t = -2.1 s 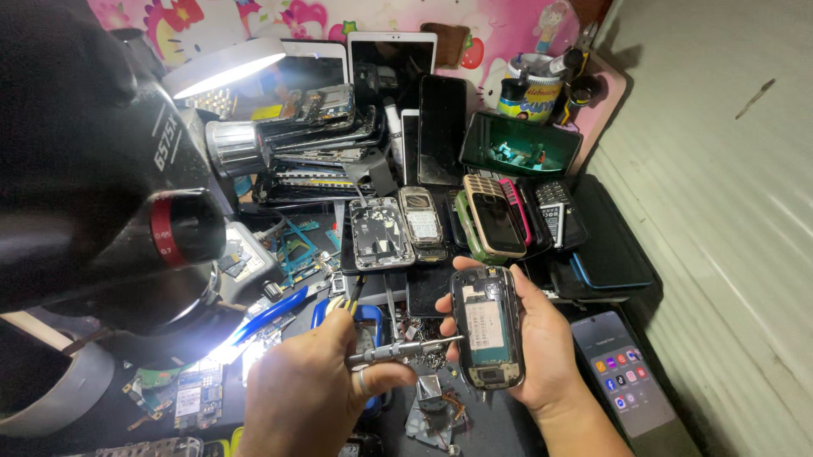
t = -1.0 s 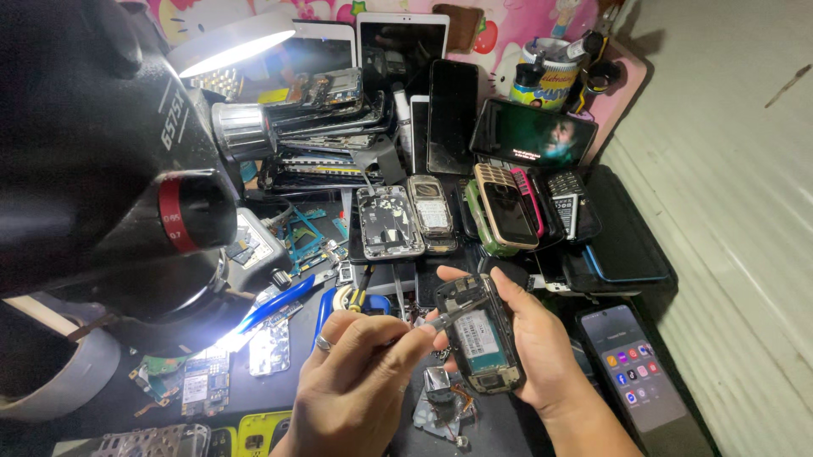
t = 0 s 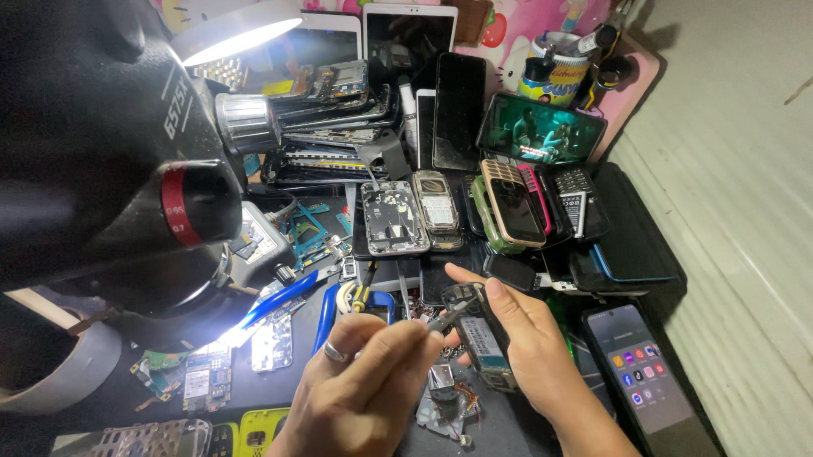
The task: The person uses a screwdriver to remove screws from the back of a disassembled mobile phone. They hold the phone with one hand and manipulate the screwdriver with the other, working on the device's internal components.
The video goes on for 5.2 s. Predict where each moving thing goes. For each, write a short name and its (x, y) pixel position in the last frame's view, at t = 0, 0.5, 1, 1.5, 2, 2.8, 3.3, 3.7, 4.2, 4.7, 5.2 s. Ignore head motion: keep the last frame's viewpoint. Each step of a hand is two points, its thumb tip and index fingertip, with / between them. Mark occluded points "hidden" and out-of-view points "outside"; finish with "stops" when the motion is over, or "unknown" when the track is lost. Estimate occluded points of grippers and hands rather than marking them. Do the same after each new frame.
silver precision screwdriver with red cap: (440, 322) (436, 317) (402, 303) (429, 314) (436, 319) (441, 323) (441, 327) (434, 319) (432, 325) (437, 328) (434, 322)
left hand: (419, 361)/(424, 338) (392, 357)/(413, 322) (377, 324)/(384, 307) (393, 354)/(412, 319) (403, 364)/(421, 328) (430, 364)/(430, 341) (434, 373)/(432, 355) (396, 354)/(417, 321) (396, 353)/(416, 330) (416, 362)/(430, 341) (397, 357)/(416, 329)
right hand: (497, 278)/(450, 272) (495, 279)/(443, 282) (510, 265)/(446, 277) (505, 270)/(445, 282) (500, 274)/(441, 283) (493, 279)/(443, 280) (487, 279)/(438, 287) (490, 279)/(442, 277) (486, 283)/(437, 282) (490, 283)/(440, 286) (500, 273)/(439, 287)

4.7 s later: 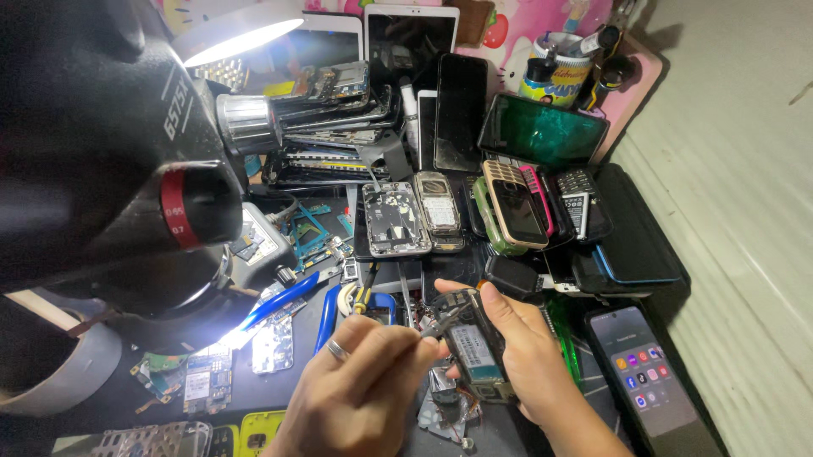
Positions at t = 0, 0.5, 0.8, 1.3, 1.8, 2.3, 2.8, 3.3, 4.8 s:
black keypad phone with back cover removed: (475, 345) (479, 346) (491, 326) (508, 313) (528, 297) (538, 291) (538, 292) stops
silver precision screwdriver with red cap: (436, 330) (433, 324) (451, 338) (473, 352) hidden hidden hidden hidden hidden
left hand: (415, 365)/(429, 344) (395, 360)/(415, 331) (418, 363)/(433, 342) (437, 381)/(455, 361) (434, 383)/(445, 362) outside outside outside outside
right hand: (490, 284)/(439, 287) (500, 275)/(439, 288) (526, 263)/(459, 258) (546, 251)/(479, 240) (578, 242)/(511, 229) (591, 239)/(525, 225) stops

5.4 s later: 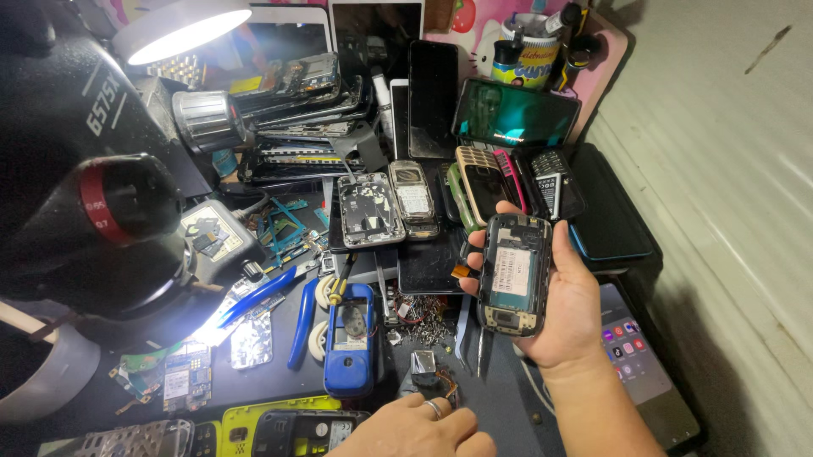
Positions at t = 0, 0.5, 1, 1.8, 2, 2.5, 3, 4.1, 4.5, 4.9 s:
black keypad phone with back cover removed: (514, 274) (513, 276) (512, 277) (509, 280) (508, 279) (511, 277) (508, 278) (504, 281) (503, 281) (494, 284)
silver precision screwdriver with red cap: hidden (474, 381) (463, 370) (447, 355) (441, 360) (355, 327) (413, 456) (395, 416) (343, 363) (289, 307)
left hand: outside/(471, 449) (474, 385)/(476, 381) (457, 378)/(468, 380) (439, 361)/(452, 374) (451, 372)/(452, 371) (356, 354)/(373, 299) outside outside (313, 381)/(315, 341) (273, 365)/(281, 332)
right hand: (568, 223)/(503, 208) (565, 224)/(501, 208) (565, 224)/(499, 209) (561, 226)/(494, 211) (559, 225)/(493, 211) (562, 225)/(499, 210) (558, 227)/(495, 211) (556, 227)/(491, 212) (553, 229)/(489, 214) (543, 232)/(479, 219)

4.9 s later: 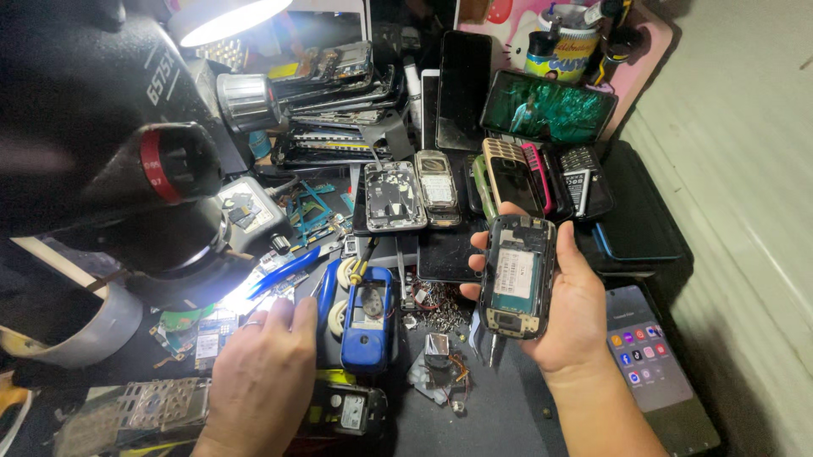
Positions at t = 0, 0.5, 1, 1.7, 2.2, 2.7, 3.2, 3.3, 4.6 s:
black keypad phone with back cover removed: (517, 275) (514, 278) (515, 276) (525, 267) (514, 271) (485, 285) (485, 291) (487, 292) (493, 305)
silver precision screwdriver with red cap: (316, 284) hidden hidden (294, 330) stops
flat metal pry tool: hidden hidden hidden hidden hidden (369, 348) (377, 362) (380, 368) (380, 370)
left hand: (299, 338)/(307, 307) (331, 326)/(338, 307) (408, 306)/(402, 301) (490, 451)/(520, 436) (482, 436)/(484, 426) (430, 319)/(430, 301) (435, 321)/(432, 307) (439, 325)/(435, 313) (452, 347)/(450, 332)
right hand: (571, 225)/(506, 210) (567, 227)/(502, 211) (572, 223)/(503, 210) (593, 222)/(530, 195) (548, 239)/(545, 230) (521, 240)/(516, 240) (515, 245)/(512, 248) (517, 247)/(511, 250) (524, 261)/(515, 263)

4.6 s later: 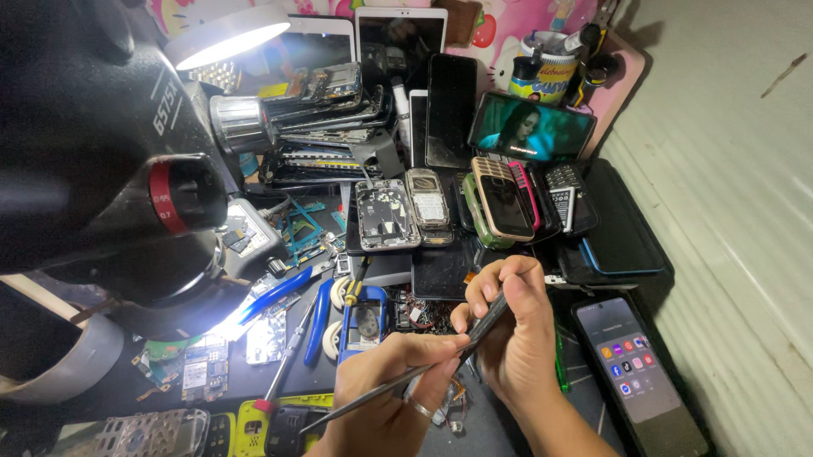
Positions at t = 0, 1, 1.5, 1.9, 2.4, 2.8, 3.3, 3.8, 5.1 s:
black keypad phone with back cover removed: (486, 321) (483, 318) (486, 315) (484, 320) (485, 331) (478, 321) (481, 319) (472, 308) (501, 289)
flat metal pry tool: (379, 391) (378, 378) (383, 388) (407, 420) (393, 376) (387, 395) (398, 425) (389, 433) (384, 417)
left hand: (449, 365)/(447, 351) (449, 357)/(447, 343) (450, 361)/(447, 348) (458, 372)/(449, 364) (449, 370)/(448, 359) (448, 361)/(440, 355) (448, 369)/(446, 356) (430, 369)/(432, 357) (440, 361)/(435, 353)
right hand: (515, 277)/(507, 279) (526, 279)/(496, 280) (529, 277)/(499, 278) (524, 285)/(503, 281) (513, 303)/(503, 292) (512, 292)/(499, 284) (499, 295)/(502, 283) (440, 329)/(485, 278) (505, 274)/(533, 239)

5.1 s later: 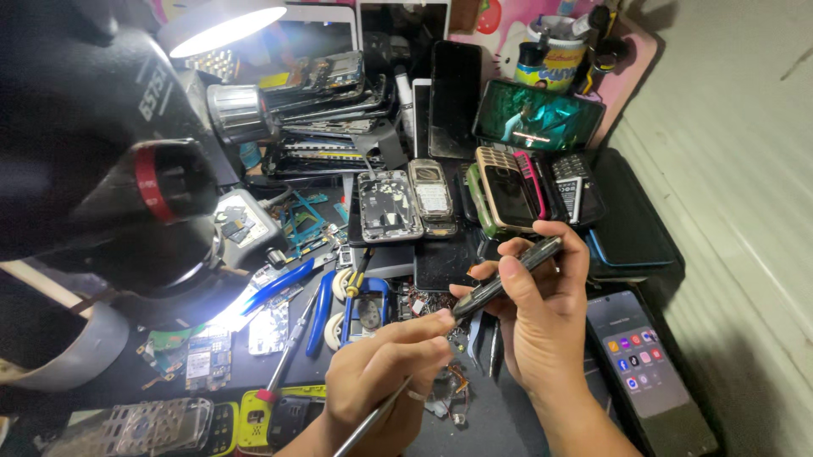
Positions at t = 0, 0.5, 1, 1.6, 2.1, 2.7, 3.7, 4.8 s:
black keypad phone with back cover removed: (504, 278) (497, 281) (489, 282) (485, 278) (491, 280) (492, 280) (487, 288) (450, 306)
flat metal pry tool: (384, 406) (399, 433) (365, 376) (430, 447) (378, 409) (347, 380) (363, 398) (310, 314)
left hand: (441, 351)/(436, 343) (435, 363)/(440, 345) (431, 339)/(422, 334) (444, 365)/(440, 355) (433, 342)/(430, 334) (433, 339)/(425, 336) (431, 353)/(415, 348) (394, 306)/(388, 310)
right hand: (508, 263)/(539, 227) (494, 271)/(530, 234) (460, 294)/(514, 236) (449, 312)/(509, 231) (474, 294)/(520, 230) (479, 292)/(521, 228) (470, 309)/(514, 231) (442, 339)/(425, 278)

